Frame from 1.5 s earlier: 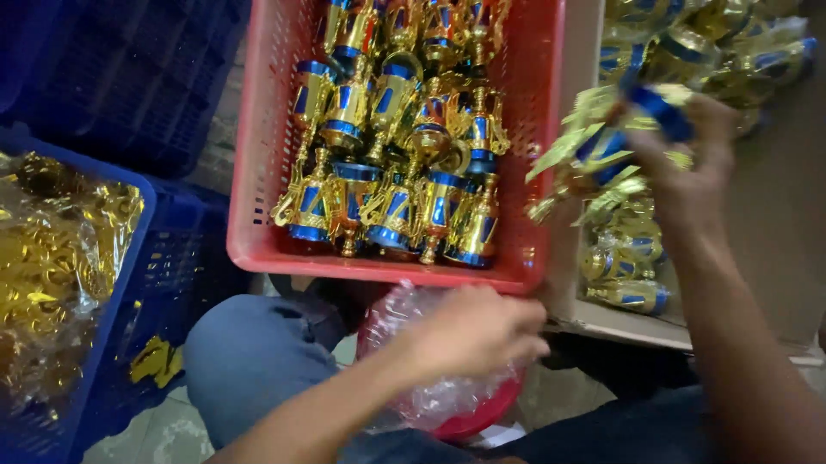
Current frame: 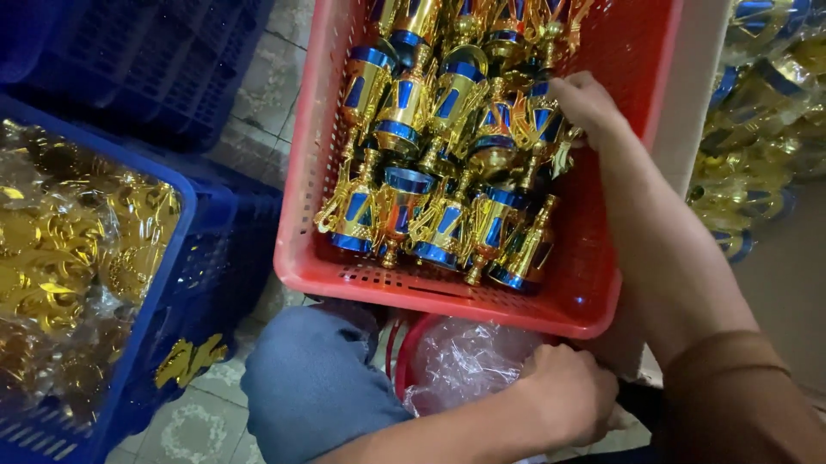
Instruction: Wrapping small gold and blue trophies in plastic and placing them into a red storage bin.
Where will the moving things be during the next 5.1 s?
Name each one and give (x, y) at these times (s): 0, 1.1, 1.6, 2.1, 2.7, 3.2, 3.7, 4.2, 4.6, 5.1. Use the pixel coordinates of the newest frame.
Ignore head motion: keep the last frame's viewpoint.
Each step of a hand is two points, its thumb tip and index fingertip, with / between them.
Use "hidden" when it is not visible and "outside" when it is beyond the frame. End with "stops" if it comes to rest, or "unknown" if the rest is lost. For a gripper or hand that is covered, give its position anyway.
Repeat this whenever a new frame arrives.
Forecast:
gold and blue trophy: (657, 287) (657, 287) (657, 287) (657, 287) (657, 287) (650, 285) (685, 279) (740, 280) (632, 308) (647, 298)
bunch of crumpled clear plastic bags: (467, 365) (483, 359) (418, 332) (447, 341) (500, 361) (454, 387) (496, 365) (529, 399) stops
clear plastic bag: (658, 284) (658, 284) (658, 284) (658, 284) (658, 284) (642, 275) (674, 270) (734, 276) (625, 296) (638, 295)
left hand: (619, 425)/(593, 406) (465, 425)/(514, 382) (426, 327)/(418, 323) (462, 393)/(471, 344) (522, 454)/(509, 401) (468, 426)/(469, 420) (546, 452)/(520, 412) (688, 375)/(665, 364) (648, 379)/(639, 345) (665, 341)/(659, 338)

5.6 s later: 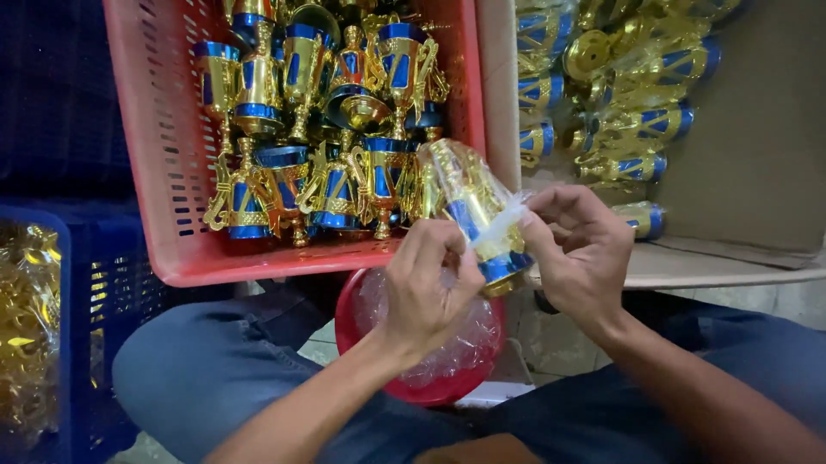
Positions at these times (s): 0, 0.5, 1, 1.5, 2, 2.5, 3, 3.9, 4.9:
gold and blue trophy: (475, 219) (465, 229) (471, 224) (486, 225) (473, 188) (461, 199) (460, 220) (477, 209) (665, 69)
bunch of crumpled clear plastic bags: (439, 338) (439, 338) (439, 338) (439, 338) (439, 338) (439, 338) (439, 338) (439, 338) (401, 312)
clear plastic bag: (480, 217) (468, 221) (483, 212) (474, 229) (503, 244) (488, 229) (492, 232) (547, 232) (472, 333)
left hand: (467, 250)/(463, 252) (465, 242)/(463, 249) (475, 267)/(466, 275) (441, 225)/(439, 253) (492, 288)/(436, 231) (475, 241)/(471, 239) (547, 294)/(526, 296) (484, 253)/(457, 223) (466, 353)/(498, 329)
right hand: (521, 213)/(526, 202) (519, 204)/(510, 181) (530, 189)/(522, 177) (536, 182)/(534, 177) (501, 197)/(500, 201) (534, 255)/(515, 245) (506, 256)/(495, 221) (476, 261)/(506, 168) (681, 90)/outside

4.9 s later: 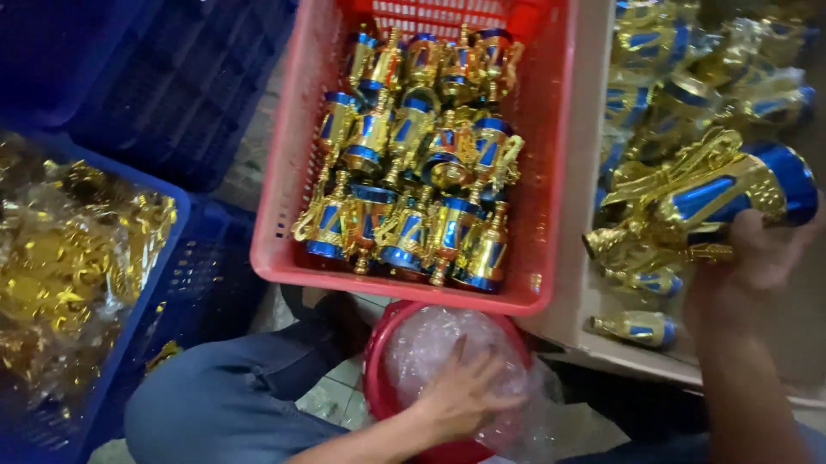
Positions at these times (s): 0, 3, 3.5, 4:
gold and blue trophy: (716, 200) (493, 96) (482, 100) (492, 99)
bunch of crumpled clear plastic bags: (439, 354) (438, 361) (444, 366) (450, 372)
right hand: (739, 215)/(800, 170) (509, 112)/(538, 91) (492, 113)/(493, 96) unknown

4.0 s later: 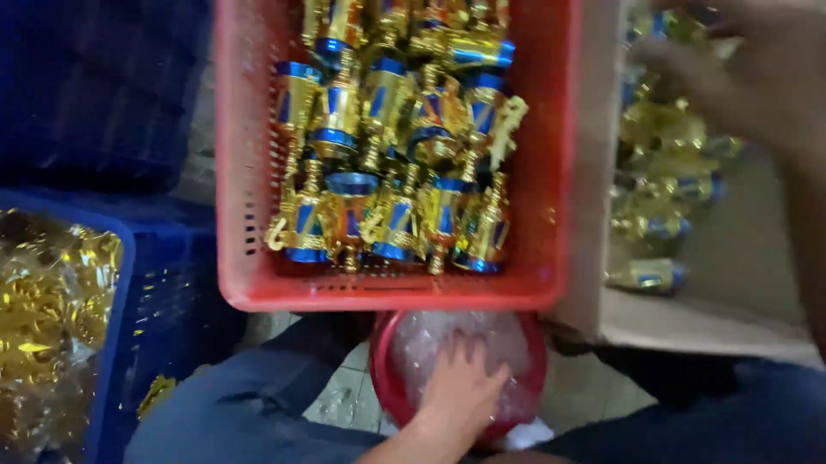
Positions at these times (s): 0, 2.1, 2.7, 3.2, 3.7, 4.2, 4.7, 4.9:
gold and blue trophy: (648, 275) (648, 275) (804, 178) (564, 264) (559, 244) (564, 258) (575, 258) (583, 243)
bunch of crumpled clear plastic bags: (458, 361) (440, 342) (475, 372) stops
clear plastic bag: (648, 275) (648, 275) (823, 172) (575, 254) (573, 249) (579, 257) (593, 264) (593, 251)
left hand: (504, 394)/(509, 376) (464, 396)/(474, 355) (688, 364)/(670, 330) (603, 308)/(597, 276) (591, 295)/(582, 283) (557, 275)/(565, 264) (553, 268)/(561, 262) (582, 255)/(582, 252)

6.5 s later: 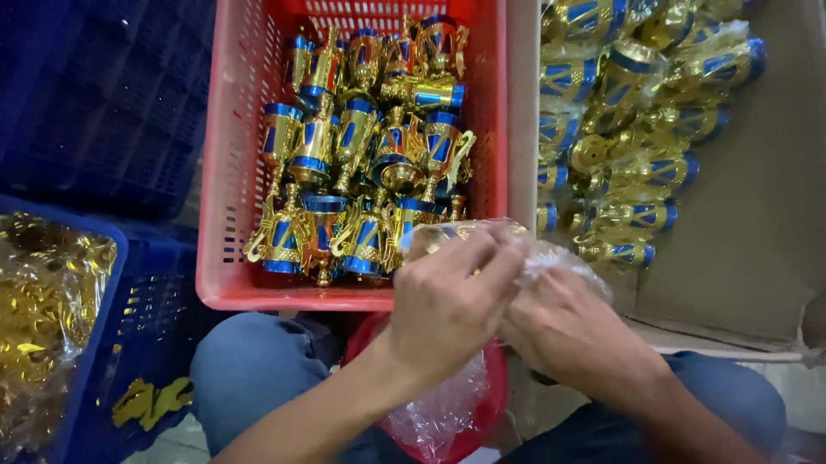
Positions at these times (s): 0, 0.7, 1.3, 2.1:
gold and blue trophy: (458, 245) (464, 233) (490, 255) (663, 165)
clear plastic bag: (516, 255) (509, 239) (560, 260) (499, 292)
left hand: (534, 268)/(521, 256) (583, 313)/(572, 316) (467, 225)/(457, 183) (451, 233)/(463, 242)
right hand: (509, 311)/(489, 308) (501, 295)/(498, 258) (486, 284)/(504, 193) (686, 184)/(705, 119)

